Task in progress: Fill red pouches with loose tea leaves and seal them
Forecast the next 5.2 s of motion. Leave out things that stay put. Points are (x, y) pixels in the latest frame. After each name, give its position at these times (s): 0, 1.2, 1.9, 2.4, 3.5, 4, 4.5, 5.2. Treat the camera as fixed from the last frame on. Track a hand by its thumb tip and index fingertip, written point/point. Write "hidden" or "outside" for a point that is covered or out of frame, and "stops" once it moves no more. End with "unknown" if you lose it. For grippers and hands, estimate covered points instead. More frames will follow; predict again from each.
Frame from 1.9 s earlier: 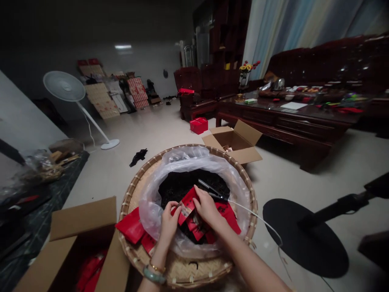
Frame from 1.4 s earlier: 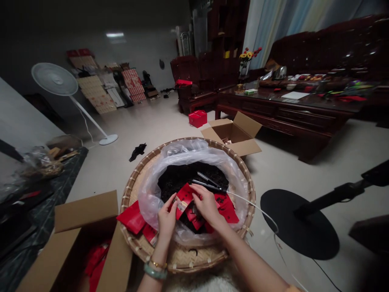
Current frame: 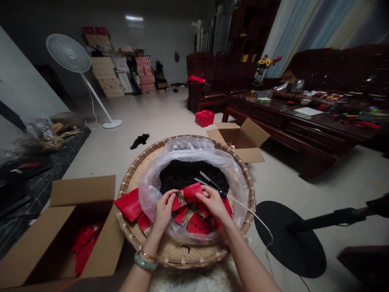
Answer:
red tea pouch: (186, 195) (181, 191) (168, 186) (168, 185) (176, 183) (176, 183) (176, 184) (177, 187)
handful of dark tea leaves: hidden hidden hidden (183, 189) (184, 172) (182, 173) (178, 174) hidden
left hand: (175, 194)/(178, 191) (175, 198)/(179, 181) (172, 189)/(166, 178) (173, 189)/(165, 178) (181, 188)/(175, 176) (181, 187)/(175, 176) (181, 186)/(172, 176) (181, 189)/(173, 177)

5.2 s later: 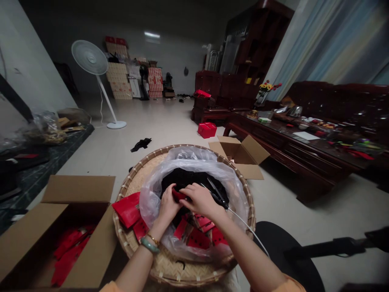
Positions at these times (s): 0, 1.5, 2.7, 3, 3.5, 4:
red tea pouch: (179, 195) (180, 204) (182, 199) (181, 197) (184, 186) (181, 197)
left hand: (182, 199)/(176, 185) (184, 210)/(184, 201) (188, 215)/(185, 200) (187, 216)/(183, 203) (188, 201)/(185, 192) (184, 201)/(184, 193)
right hand: (182, 198)/(180, 194) (194, 209)/(190, 205) (190, 199)/(188, 200) (188, 186)/(190, 192) (186, 185)/(189, 174) (187, 200)/(185, 194)

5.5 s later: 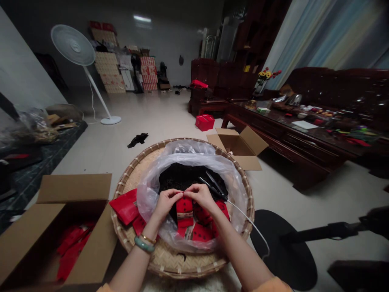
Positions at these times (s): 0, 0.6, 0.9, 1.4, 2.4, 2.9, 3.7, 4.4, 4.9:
red tea pouch: (184, 211) (183, 204) (181, 202) (180, 202) (180, 207) stops
black corded heat sealer: (215, 186) (215, 186) (208, 180) (208, 181) (190, 191) (189, 191) (188, 191) (188, 191) (188, 188)
left hand: (183, 194)/(183, 193) (191, 201)/(189, 196) (188, 199)/(186, 195) (188, 199)/(187, 195) (178, 184)/(183, 184) (178, 185)/(182, 186) (177, 185)/(182, 185) (177, 185)/(182, 185) (181, 189)/(183, 190)
right hand: (184, 193)/(184, 194) (185, 189)/(187, 191) (207, 186)/(210, 175) (211, 188)/(211, 176) (190, 195)/(185, 189) (190, 196)/(184, 190) (190, 195)/(184, 189) stops

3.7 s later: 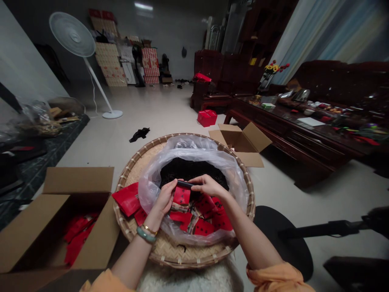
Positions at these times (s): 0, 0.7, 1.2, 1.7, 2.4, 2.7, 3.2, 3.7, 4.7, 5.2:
red tea pouch: (181, 201) (181, 201) (181, 199) (181, 199) (182, 202) (183, 205) (187, 192) (45, 233) hidden hidden
red tea pouch: hidden hidden hidden hidden hidden hidden (195, 219) (192, 219) (182, 189) (185, 193)
black corded heat sealer: (189, 186) (189, 185) (189, 183) (191, 182) (211, 185) stops
left hand: (178, 180)/(183, 180) (178, 180)/(183, 180) (182, 184)/(185, 185) (186, 189)/(188, 187) (184, 183)/(183, 185) (183, 184)/(184, 187) (189, 191)/(192, 187) (172, 183)/(181, 180) (183, 191)/(182, 190) (185, 194)/(184, 191)
right hand: (191, 189)/(185, 183) (190, 190)/(185, 183) (191, 187)/(187, 182) (195, 189)/(190, 180) (189, 185)/(189, 185) (188, 185)/(188, 191) (202, 175)/(198, 179) (189, 212)/(189, 211) (196, 189)/(194, 174) (195, 185)/(194, 186)

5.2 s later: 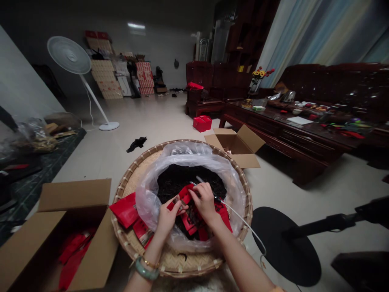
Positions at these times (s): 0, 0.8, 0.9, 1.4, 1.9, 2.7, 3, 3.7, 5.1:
red tea pouch: (181, 199) (178, 199) (178, 198) (179, 196) (164, 191) (165, 191) (170, 192) (169, 192) (172, 195)
handful of dark tea leaves: hidden hidden hidden hidden hidden (187, 194) (189, 181) (174, 182) hidden
left hand: (182, 199)/(182, 197) (171, 188)/(179, 191) (172, 186)/(179, 190) (177, 204)/(181, 185) (170, 193)/(162, 182) (171, 195)/(164, 183) (174, 196)/(169, 184) (175, 195)/(169, 182) (181, 196)/(164, 178)
right hand: (192, 191)/(190, 191) (187, 197)/(177, 200) (187, 194)/(176, 201) (182, 184)/(171, 195) (179, 210)/(180, 187) (191, 201)/(185, 192) (192, 188)/(184, 178) (178, 183)/(169, 173) (175, 189)/(171, 190)

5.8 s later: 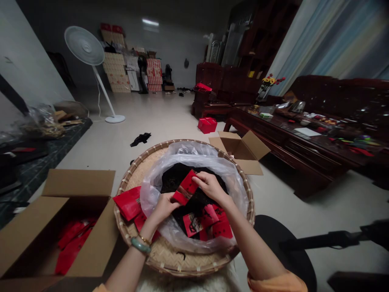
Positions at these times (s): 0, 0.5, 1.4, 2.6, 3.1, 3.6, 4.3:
red tea pouch: (185, 188) (186, 190) (181, 194) (186, 204) (184, 204) (182, 206) (185, 210)
black corded heat sealer: (210, 185) (210, 185) (210, 185) (210, 185) (210, 185) (205, 186) (197, 190)
left hand: (182, 203)/(184, 201) (183, 201)/(184, 200) (187, 199)/(186, 190) (190, 193)/(188, 193) (192, 199)/(188, 194) (190, 198)/(188, 195) (194, 203)/(192, 199)
right hand: (193, 178)/(196, 187) (194, 181)/(196, 189) (192, 195)/(191, 192) (190, 191)/(190, 193) (188, 193)/(189, 194) (206, 193)/(206, 184) (199, 199)/(194, 191)

